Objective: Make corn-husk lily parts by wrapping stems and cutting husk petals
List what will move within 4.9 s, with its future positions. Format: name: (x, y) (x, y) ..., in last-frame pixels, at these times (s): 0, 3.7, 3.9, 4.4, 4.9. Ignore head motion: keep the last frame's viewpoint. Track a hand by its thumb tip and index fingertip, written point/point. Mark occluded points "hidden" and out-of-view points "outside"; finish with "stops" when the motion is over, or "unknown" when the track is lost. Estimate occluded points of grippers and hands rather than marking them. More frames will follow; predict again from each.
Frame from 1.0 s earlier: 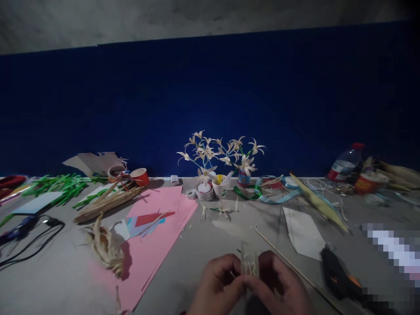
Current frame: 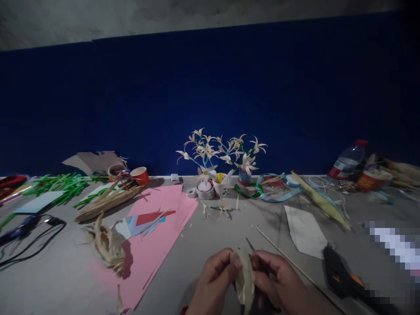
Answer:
wide corn husk piece: (245, 278) (174, 217) (174, 220) stops
corn husk petal strip: hidden hidden (238, 283) (234, 261) (240, 275)
left hand: (241, 260)/(237, 277) (172, 237)/(174, 243) (210, 287)/(216, 290) (213, 252)/(218, 249) (233, 263)/(230, 278)

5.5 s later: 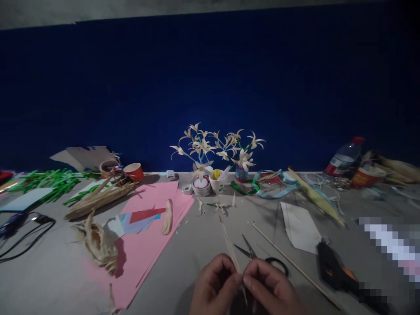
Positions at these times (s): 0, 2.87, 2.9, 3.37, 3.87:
corn husk petal strip: (236, 264) (238, 276) (238, 276) (243, 286) (244, 301)
black-handled scissors: (259, 260) hidden hidden hidden (270, 269)
thin corn husk offcut: hidden (239, 238) (239, 238) (191, 262) (191, 262)
left hand: (242, 274)/(235, 282) (241, 271)/(236, 275) (241, 272)/(236, 275) (249, 289)/(241, 284) (251, 283)/(245, 294)

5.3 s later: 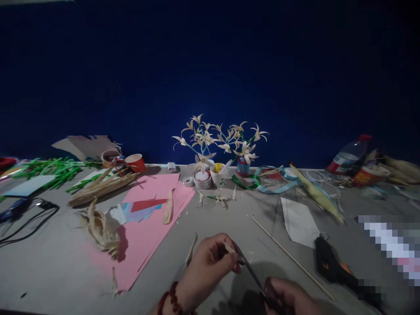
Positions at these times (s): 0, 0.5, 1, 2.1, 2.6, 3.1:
corn husk petal strip: (235, 255) (235, 251) hidden (243, 256) (244, 256) (245, 262)
left hand: (245, 253)/(238, 261) (245, 250)/(240, 257) (253, 284)/(252, 288) (250, 255)/(243, 265) (250, 255)/(244, 264) (250, 264)/(241, 270)

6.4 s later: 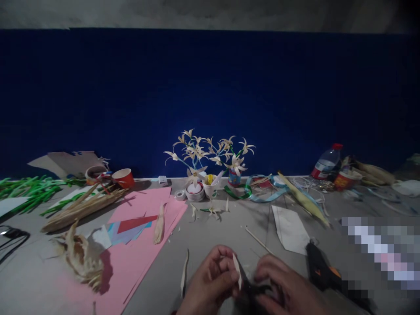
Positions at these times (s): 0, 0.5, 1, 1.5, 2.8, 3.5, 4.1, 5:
corn husk petal strip: (238, 271) (233, 286) (238, 281) (242, 282) (242, 276) (242, 280) (245, 280) (239, 281)
left hand: (238, 273)/(235, 262) (233, 273)/(235, 283) (234, 281)/(232, 291) (214, 269)/(218, 276) (230, 276)/(235, 279) (232, 281)/(241, 293) (224, 284)/(231, 299) (222, 284)/(226, 303)

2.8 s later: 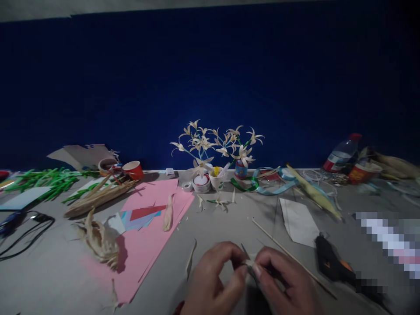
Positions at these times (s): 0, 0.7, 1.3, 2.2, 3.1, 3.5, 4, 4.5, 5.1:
corn husk petal strip: (250, 265) (250, 268) (252, 268) (247, 269) (246, 269) (245, 268) (245, 267) (247, 271) (248, 281)
left hand: (238, 264)/(243, 267) (240, 269)/(249, 280) (232, 271)/(239, 285) (230, 271)/(235, 289) (227, 267)/(232, 284) (227, 272)/(233, 287) (226, 273)/(232, 288) (228, 274)/(236, 290) (235, 279)/(238, 285)
right hand: (258, 264)/(259, 282) (258, 267)/(256, 280) (268, 266)/(263, 269) (265, 260)/(266, 271) (256, 266)/(259, 282) (256, 267)/(256, 278) (258, 262)/(259, 275) (257, 268)/(256, 278) (255, 284)/(252, 292)

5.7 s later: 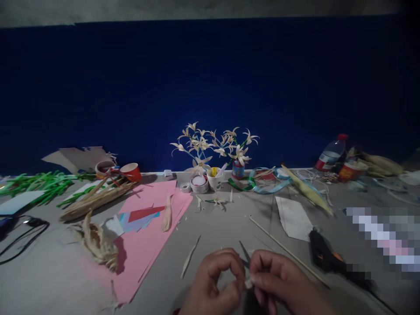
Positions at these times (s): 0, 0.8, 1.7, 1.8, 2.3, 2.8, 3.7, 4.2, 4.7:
corn husk petal strip: (248, 282) (254, 270) (249, 269) (262, 257) (251, 268) (248, 271) (253, 282) (245, 275) (249, 272)
left hand: (242, 279)/(238, 290) (225, 255)/(226, 266) (247, 271)/(238, 278) (240, 269)/(232, 279) (245, 266)/(241, 274) (243, 270)/(234, 277) (248, 282)/(237, 286) (240, 275)/(234, 277) (247, 274)/(242, 275)
right hand: (246, 273)/(254, 280) (254, 261)/(263, 270) (252, 255)/(261, 268) (259, 248)/(268, 261) (253, 261)/(258, 270) (270, 253)/(275, 263) (262, 263)/(268, 270) (260, 275)/(249, 278) (258, 274)/(250, 274)

